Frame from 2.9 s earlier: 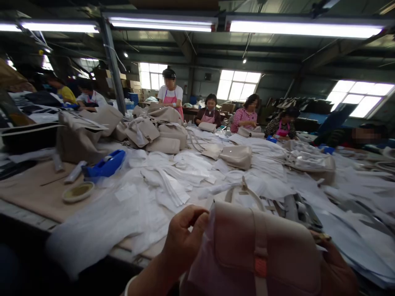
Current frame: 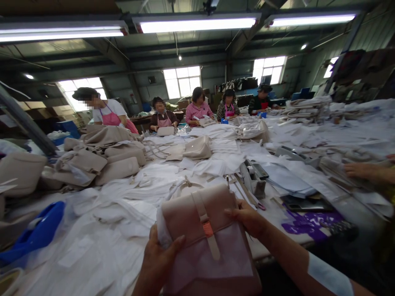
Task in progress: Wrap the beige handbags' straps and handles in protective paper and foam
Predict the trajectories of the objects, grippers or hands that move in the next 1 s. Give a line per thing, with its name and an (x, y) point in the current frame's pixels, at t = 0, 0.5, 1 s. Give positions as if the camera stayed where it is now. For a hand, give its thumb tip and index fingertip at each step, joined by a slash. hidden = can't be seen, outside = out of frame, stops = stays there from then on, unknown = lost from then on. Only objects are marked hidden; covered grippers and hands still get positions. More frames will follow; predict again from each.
white protective foam sheet: (207, 261) (201, 263) (208, 270)
right hand: (226, 214)/(218, 207) (229, 220)/(226, 197) (219, 210)/(219, 202)

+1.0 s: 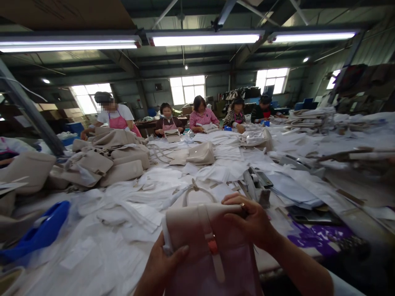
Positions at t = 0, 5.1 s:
beige backpack with flap and straps: (211, 253) (186, 189)
left hand: (189, 243)/(182, 227) (166, 179)/(166, 177)
right hand: (224, 216)/(224, 208) (206, 174)/(207, 177)

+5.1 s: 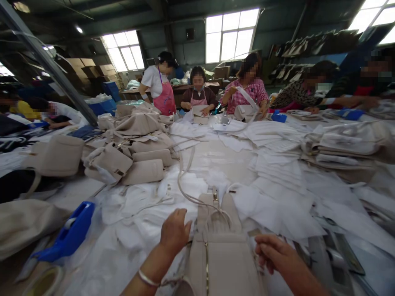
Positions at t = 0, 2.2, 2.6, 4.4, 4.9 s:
beige backpack with flap and straps: (219, 259) outside outside hidden hidden
beige handbag with wrapped tab: (28, 229) (28, 229) (28, 229) (222, 131) (230, 143)
left hand: (190, 222)/(190, 214) outside/(203, 281) outside (219, 123)/(218, 119) (214, 163)/(214, 165)
right hand: (257, 250)/(254, 245) (218, 272)/(201, 267) (233, 203)/(228, 202) unknown

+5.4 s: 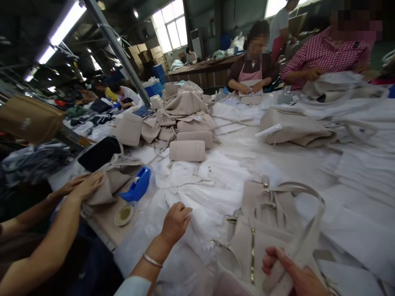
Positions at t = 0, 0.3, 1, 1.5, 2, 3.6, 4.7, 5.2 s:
beige backpack with flap and straps: (265, 243) (266, 262) (273, 291) outside outside outside hidden outside
white foam strap sleeve: hidden hidden hidden (196, 232) (183, 263) outside hidden outside
left hand: (189, 214)/(192, 211) (199, 215)/(198, 213) (204, 227)/(203, 221) (193, 214)/(191, 213) (164, 227)/(167, 233) outside (125, 233)/(123, 229) unknown
right hand: (276, 247)/(266, 252) (275, 258)/(266, 261) (290, 293)/(277, 287) outside outside outside unknown

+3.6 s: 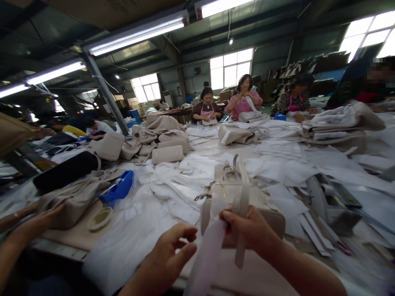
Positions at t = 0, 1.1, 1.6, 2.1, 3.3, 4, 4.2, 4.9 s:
beige backpack with flap and straps: (241, 206) hidden (230, 203) (234, 203) (241, 205) (239, 206) stops
white foam strap sleeve: (208, 255) hidden (206, 235) (211, 236) (213, 250) (217, 255) stops
left hand: (195, 249)/(198, 240) (112, 208)/(109, 209) unknown

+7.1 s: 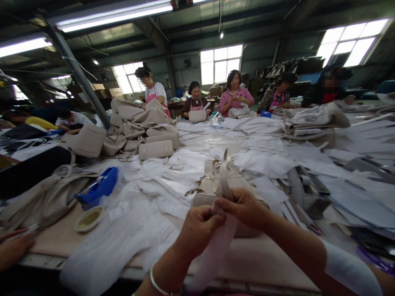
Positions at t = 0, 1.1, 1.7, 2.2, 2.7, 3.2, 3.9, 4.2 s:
beige backpack with flap and straps: (227, 196) (231, 199) (234, 199) (232, 198) (228, 197) (226, 201) (233, 197) (232, 202)
white foam strap sleeve: (215, 249) (206, 242) (208, 246) (207, 246) (213, 250) (208, 250) (199, 248) (202, 227)
left hand: (223, 218)/(221, 227) (219, 205)/(217, 213) (222, 213)/(219, 220) (220, 209)/(221, 214) (222, 218)/(224, 216) (215, 208)/(214, 208) (207, 202)/(209, 208) (206, 192)/(207, 201)
right hand: (218, 194)/(230, 206) (245, 187)/(237, 199) (258, 159)/(253, 167) (237, 188)/(236, 199) (228, 185)/(221, 193) (220, 192)/(215, 192) (210, 193)/(206, 193) (210, 168)/(209, 166)

